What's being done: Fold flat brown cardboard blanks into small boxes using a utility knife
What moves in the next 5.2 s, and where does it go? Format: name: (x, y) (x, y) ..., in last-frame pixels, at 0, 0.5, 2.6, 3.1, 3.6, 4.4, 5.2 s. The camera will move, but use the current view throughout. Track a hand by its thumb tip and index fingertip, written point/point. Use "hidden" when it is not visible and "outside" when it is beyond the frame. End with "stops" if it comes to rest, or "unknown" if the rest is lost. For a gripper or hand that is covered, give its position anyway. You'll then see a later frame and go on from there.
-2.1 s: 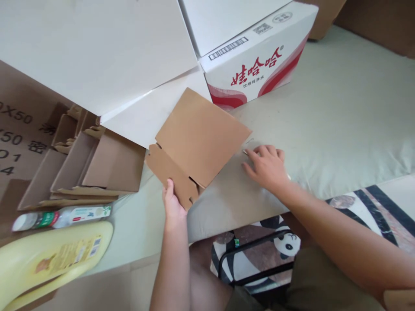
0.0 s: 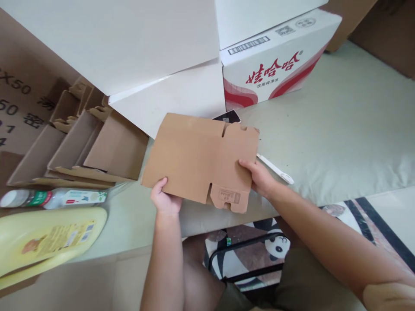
small brown cardboard box: (201, 162) (210, 164) hidden hidden hidden (328, 45) (328, 45)
small brown cardboard box: (113, 145) (113, 145) (113, 145) (118, 146) (149, 158) (214, 183) (221, 185)
left hand: (165, 177)/(164, 168) (180, 173)/(179, 172) (182, 200)/(168, 216) (145, 203)/(137, 223) (76, 236)/(95, 207) (147, 184)/(149, 177) (147, 183)/(159, 172)
right hand: (237, 161)/(233, 159) (249, 157)/(245, 155) unknown

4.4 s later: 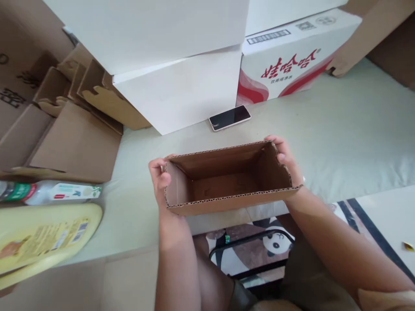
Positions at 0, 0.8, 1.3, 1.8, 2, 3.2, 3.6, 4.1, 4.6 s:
small brown cardboard box: (228, 177) (236, 180) (227, 179) (219, 184) (209, 178) (210, 172) (211, 174) (213, 175) (215, 177)
left hand: (166, 174)/(164, 167) (164, 173)/(173, 162) (172, 169)/(178, 157) unknown
right hand: (273, 153)/(265, 144) (276, 150)/(256, 145) (256, 159)/(247, 148) (286, 184)/(249, 158) (270, 194)/(252, 170) (255, 172)/(246, 155) (254, 172)/(248, 159) (254, 170)/(246, 161) (255, 173)/(248, 163)

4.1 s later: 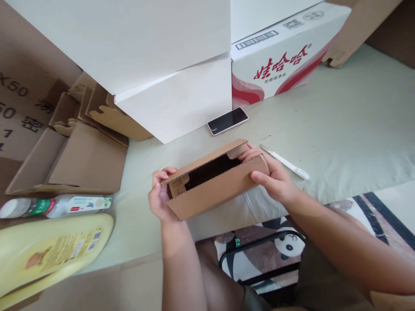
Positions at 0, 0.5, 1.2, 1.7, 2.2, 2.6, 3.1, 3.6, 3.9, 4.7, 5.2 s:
small brown cardboard box: (214, 180) (215, 181) (214, 179) (218, 177) (222, 177) (169, 154) (177, 150) (203, 162) (201, 160) (193, 133) (207, 146)
white utility knife: (286, 163) (286, 163) (286, 163) (286, 163) (286, 163) (281, 156) (274, 157) (280, 147) (278, 148) (271, 156) (268, 163)
left hand: (157, 183)/(166, 181) (160, 177)/(166, 179) (157, 179)/(166, 176) (172, 186)/(181, 187) (215, 215)/(200, 170) (157, 188)/(152, 170) (157, 183)/(173, 171) (180, 183)/(185, 171) (183, 185)/(184, 170) (181, 176)/(187, 161) (192, 188)/(209, 173)
right hand: (250, 174)/(242, 164) (250, 176)/(244, 166) (249, 175)/(243, 163) (248, 165)/(251, 144) (248, 164)/(251, 148) (264, 155)/(265, 146) (269, 155)/(270, 159) (276, 144)/(262, 154) (272, 150)/(260, 159) (274, 163)/(257, 155) (271, 169)/(259, 161)

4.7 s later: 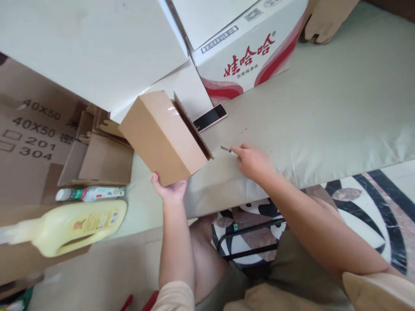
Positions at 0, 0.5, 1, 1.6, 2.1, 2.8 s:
small brown cardboard box: (165, 138) (180, 147) (183, 143) (191, 144) (198, 159) (194, 189)
white utility knife: (235, 152) (238, 156) (238, 161) (241, 161) (244, 163) (250, 165)
left hand: (154, 173)/(165, 160) (169, 181)/(187, 169) (169, 180)/(187, 169) (173, 179)/(191, 172) (178, 195)/(176, 179) (179, 216)/(173, 211)
right hand: (240, 158)/(228, 151) (242, 162)/(234, 156) (240, 167)/(234, 159) (240, 168)/(236, 155) (239, 177)/(235, 153) unknown

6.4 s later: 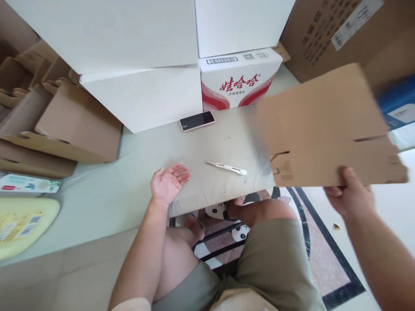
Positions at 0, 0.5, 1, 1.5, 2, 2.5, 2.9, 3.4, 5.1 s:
small brown cardboard box: (327, 134) (285, 69) hidden hidden hidden hidden hidden hidden hidden
small brown cardboard box: (75, 121) (75, 121) (75, 121) (93, 123) (173, 162) (199, 170) (193, 165) (196, 169) (198, 181)
left hand: (165, 166)/(181, 165) (165, 165)/(178, 164) (154, 173)/(168, 172) (141, 175)/(152, 177) (98, 208)/(99, 189) (144, 199)/(157, 174) (158, 165)/(165, 160) (161, 168)/(153, 150) unknown
right hand: (336, 167)/(351, 168) (308, 129)/(308, 127) (180, 151)/(186, 148) (68, 152)/(57, 143) (189, 180)/(186, 191) (220, 162)/(213, 155) (233, 170)/(219, 154) (223, 165)/(221, 150) (212, 180)/(198, 177)

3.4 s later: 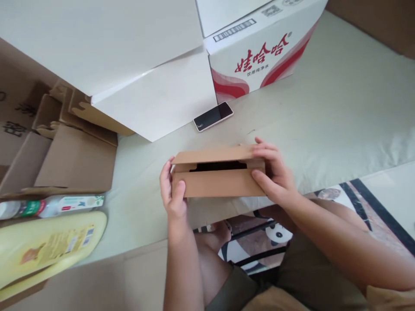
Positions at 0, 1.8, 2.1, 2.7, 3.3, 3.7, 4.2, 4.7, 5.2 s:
small brown cardboard box: (219, 173) (224, 188) (221, 187) (230, 179) stops
white utility knife: (261, 170) (261, 170) (259, 159) (298, 162) (291, 193) (305, 204) (299, 219) (293, 224) (327, 200)
right hand: (254, 171)/(251, 154) (242, 192)/(225, 191) (253, 163)/(245, 157) (283, 147)/(268, 139) (249, 184)/(241, 179) (244, 189)/(243, 183) (238, 189)/(227, 189) (241, 188)/(235, 193) (280, 188)/(260, 197)

